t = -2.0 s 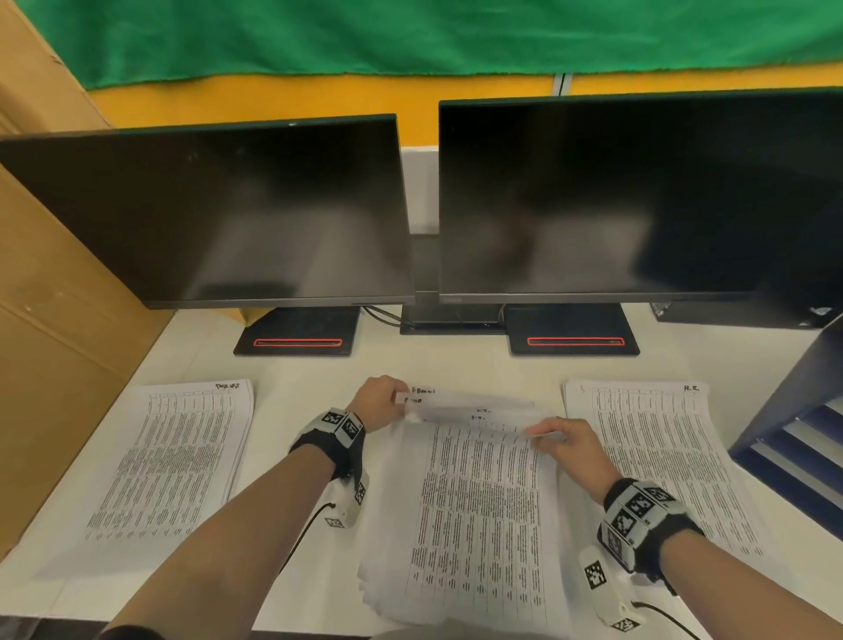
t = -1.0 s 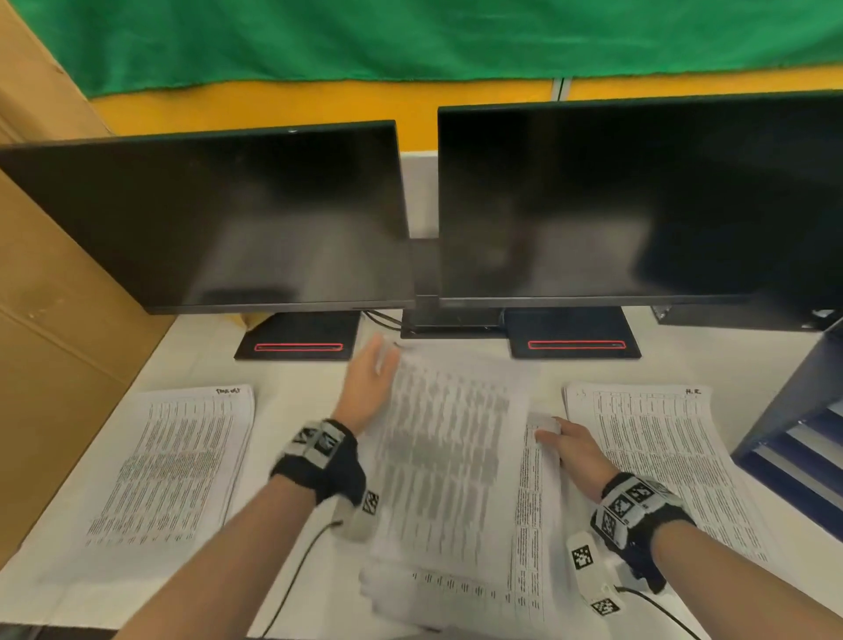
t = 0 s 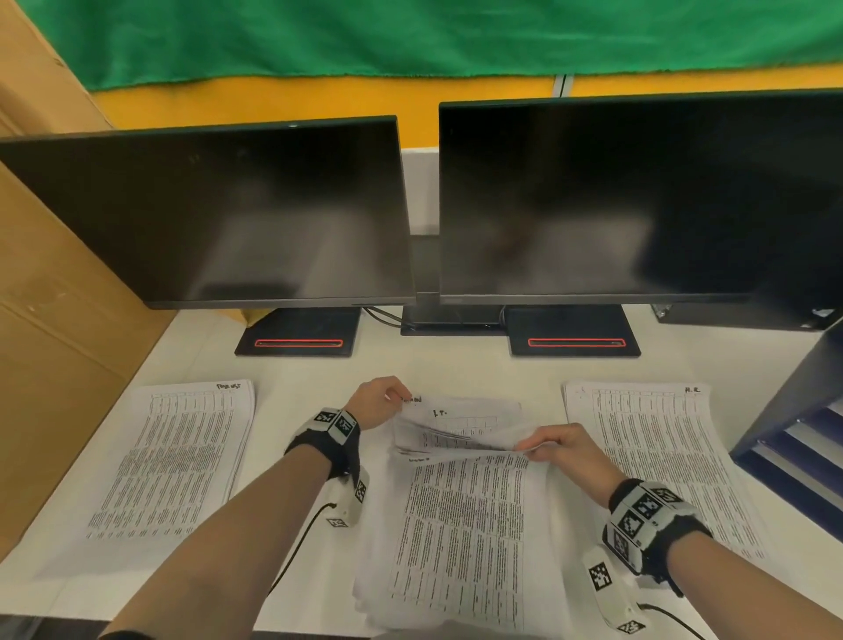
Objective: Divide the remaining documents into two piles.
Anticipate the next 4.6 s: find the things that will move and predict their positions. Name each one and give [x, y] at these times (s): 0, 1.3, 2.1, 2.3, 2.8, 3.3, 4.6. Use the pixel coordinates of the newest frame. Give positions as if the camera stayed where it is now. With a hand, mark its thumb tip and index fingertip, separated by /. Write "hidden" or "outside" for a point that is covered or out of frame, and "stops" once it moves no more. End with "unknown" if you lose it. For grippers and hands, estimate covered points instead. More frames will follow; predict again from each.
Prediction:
paper stack marked Admin: [464, 528] [466, 517] [417, 309] [425, 364] [486, 501] [483, 517] [506, 459]
paper stack marked I.T.: [454, 417] [477, 415] [497, 487] stops
left hand: [396, 401]/[406, 399] [420, 390]/[412, 390] [341, 203]/[345, 205] [352, 253]/[353, 259] [433, 398]/[432, 404] [412, 402]/[415, 403] [427, 403]/[409, 379]
right hand: [530, 453]/[517, 448] [527, 444]/[519, 437] [527, 436]/[526, 422] [529, 424]/[522, 418] [535, 411]/[517, 418] [532, 449]/[521, 441] [548, 380]/[538, 377]

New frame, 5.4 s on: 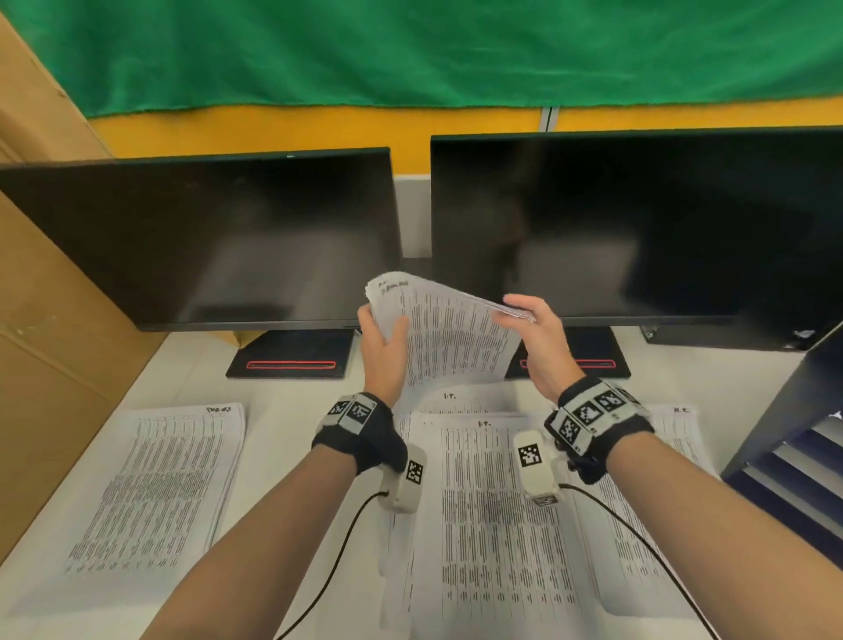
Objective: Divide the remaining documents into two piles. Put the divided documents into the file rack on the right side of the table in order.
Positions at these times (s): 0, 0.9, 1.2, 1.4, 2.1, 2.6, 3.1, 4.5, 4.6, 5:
paper stack marked Admin: [450, 337] [441, 334] [447, 331] [448, 330] [576, 349] [775, 620] outside hidden hidden hidden
left hand: [404, 314]/[387, 297] [369, 270]/[382, 283] [403, 288]/[378, 279] [399, 333]/[385, 315] [498, 332]/[503, 324] [699, 537]/[724, 516] [746, 582]/[768, 586] [473, 440]/[459, 426] [458, 445]/[426, 425] [453, 452]/[444, 426]
right hand: [498, 311]/[501, 297] [494, 302]/[490, 296] [496, 309]/[492, 298] [492, 337]/[485, 322] [636, 365]/[623, 357] outside outside [703, 507]/[691, 499] [630, 497]/[618, 484] [551, 483]/[560, 485]

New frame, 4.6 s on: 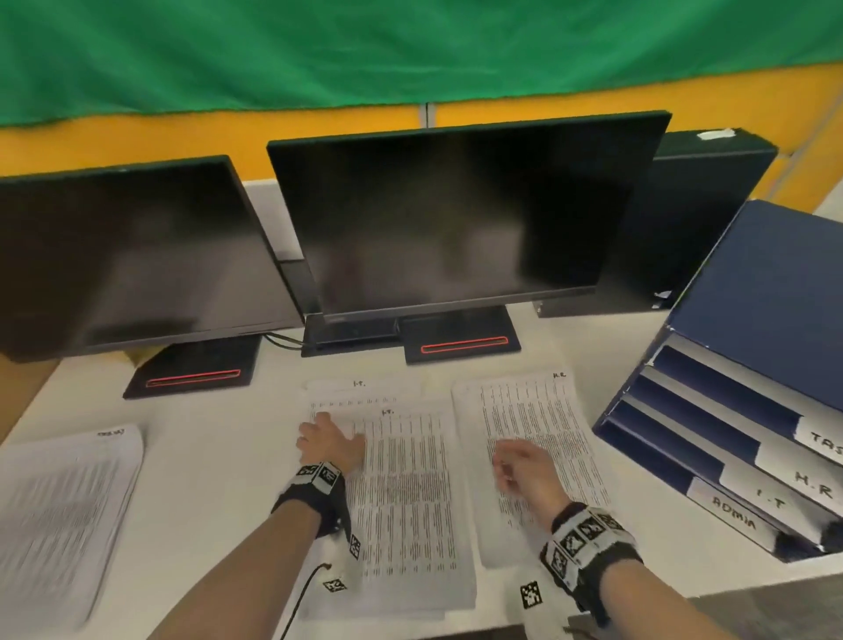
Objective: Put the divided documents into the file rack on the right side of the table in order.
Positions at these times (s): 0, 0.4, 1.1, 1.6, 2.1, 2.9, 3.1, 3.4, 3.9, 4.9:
paper stack marked I.T.: [402, 495] [393, 507] [390, 528] [387, 530] [380, 524] [376, 512] [368, 505] [366, 446] [337, 317] [552, 500]
left hand: [359, 434]/[329, 419] [355, 441]/[347, 417] [357, 448]/[351, 414] [346, 429]/[342, 426] [343, 414]/[320, 418] [309, 413]/[303, 416] [328, 431]/[291, 425] [328, 395]/[323, 371] [301, 315]/[290, 295] [496, 444]/[507, 418]
right hand: [508, 458]/[501, 448] [444, 456]/[451, 457] [442, 446]/[449, 433] [451, 450]/[442, 431] [444, 447]/[442, 445] [435, 435]/[434, 429] [430, 435]/[434, 423] [420, 418]/[433, 398] [385, 322]/[387, 307] [600, 510]/[588, 497]

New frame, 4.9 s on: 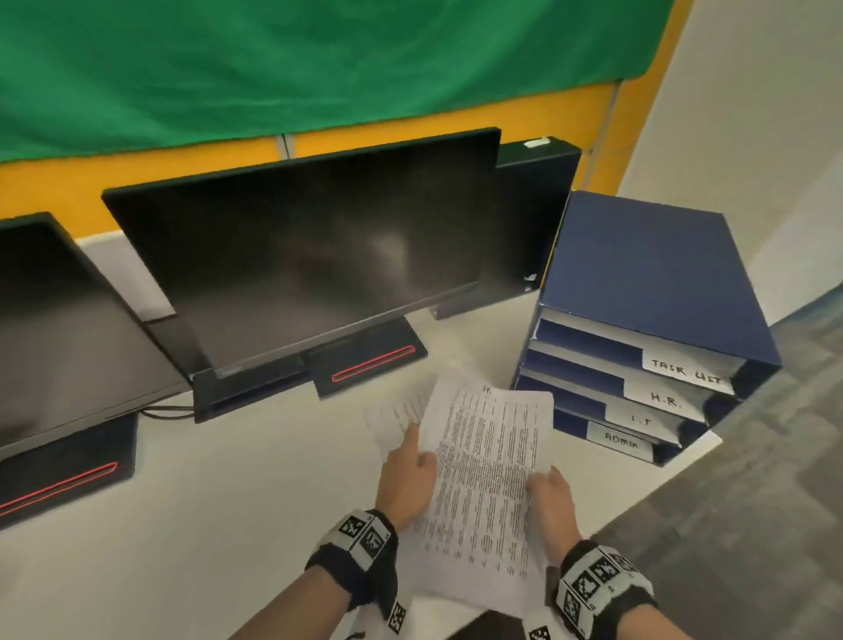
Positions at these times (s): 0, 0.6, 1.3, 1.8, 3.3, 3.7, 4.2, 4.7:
paper stack marked I.T.: [485, 482] [602, 480] [586, 467] [550, 486] [565, 497] [607, 465] [602, 424] hidden
paper stack marked H.R.: [395, 422] [395, 422] [395, 422] [395, 422] [395, 422] [395, 422] [395, 422] [487, 441]
left hand: [424, 448]/[428, 420] [537, 476]/[545, 460] [519, 469]/[534, 453] [463, 470]/[476, 455] [502, 482]/[508, 448] [556, 475]/[563, 464] [546, 421]/[543, 415] [433, 440]/[430, 433]
right hand: [525, 476]/[513, 468] [668, 483]/[659, 486] [627, 504]/[616, 489] [583, 525]/[576, 495] [619, 502]/[616, 493] [661, 467]/[658, 467] [597, 464]/[593, 461] [593, 404]/[582, 392]

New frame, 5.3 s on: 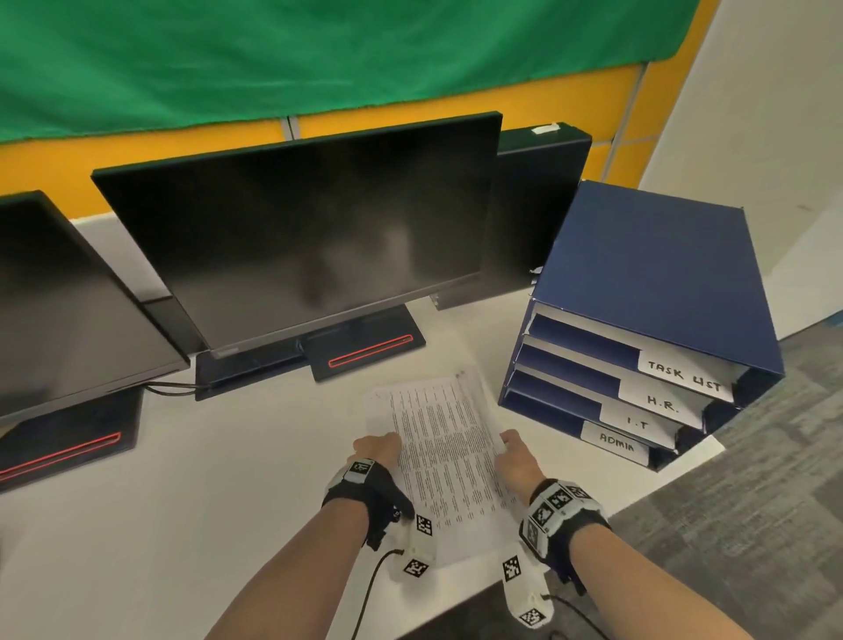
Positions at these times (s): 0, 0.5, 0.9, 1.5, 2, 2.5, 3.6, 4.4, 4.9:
paper stack marked H.R.: [445, 462] [458, 363] [498, 396] [611, 457] [619, 410] hidden hidden hidden hidden
paper stack marked Task List: hidden hidden hidden hidden hidden hidden [2, 611] [270, 481] [267, 415]
left hand: [398, 444]/[372, 450] [401, 372]/[395, 354] [421, 380]/[433, 377] [525, 450]/[527, 438] [529, 408]/[536, 393] [459, 399]/[460, 403] [129, 541]/[76, 569] [199, 489]/[175, 499] [215, 418]/[187, 414]
right hand: [495, 452]/[491, 442] [480, 395]/[484, 361] [533, 405]/[535, 378] [671, 461]/[665, 457] [607, 456]/[587, 455] [605, 371]/[598, 358] [271, 485]/[260, 495] [313, 463]/[331, 441] [325, 404]/[312, 390]

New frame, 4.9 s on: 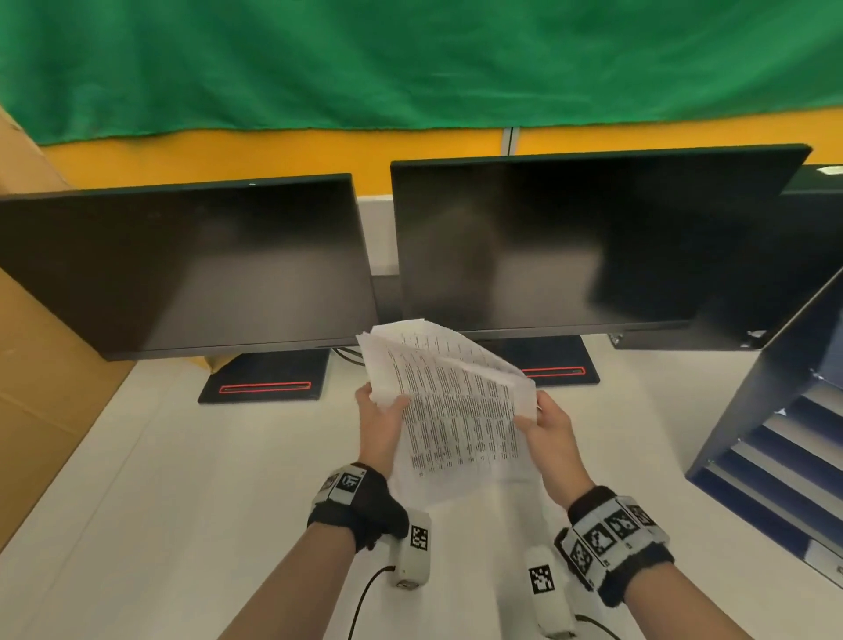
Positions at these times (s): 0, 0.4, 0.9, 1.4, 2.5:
paper stack marked Task List: [454, 412] [477, 407] [538, 416] [807, 573] outside
left hand: [408, 399]/[383, 387] [436, 413]/[429, 395] [472, 423]/[476, 410] [698, 513]/[715, 499] [790, 424]/[784, 446]
right hand: [513, 419]/[505, 401] [535, 412]/[532, 396] [594, 438]/[586, 417] outside outside

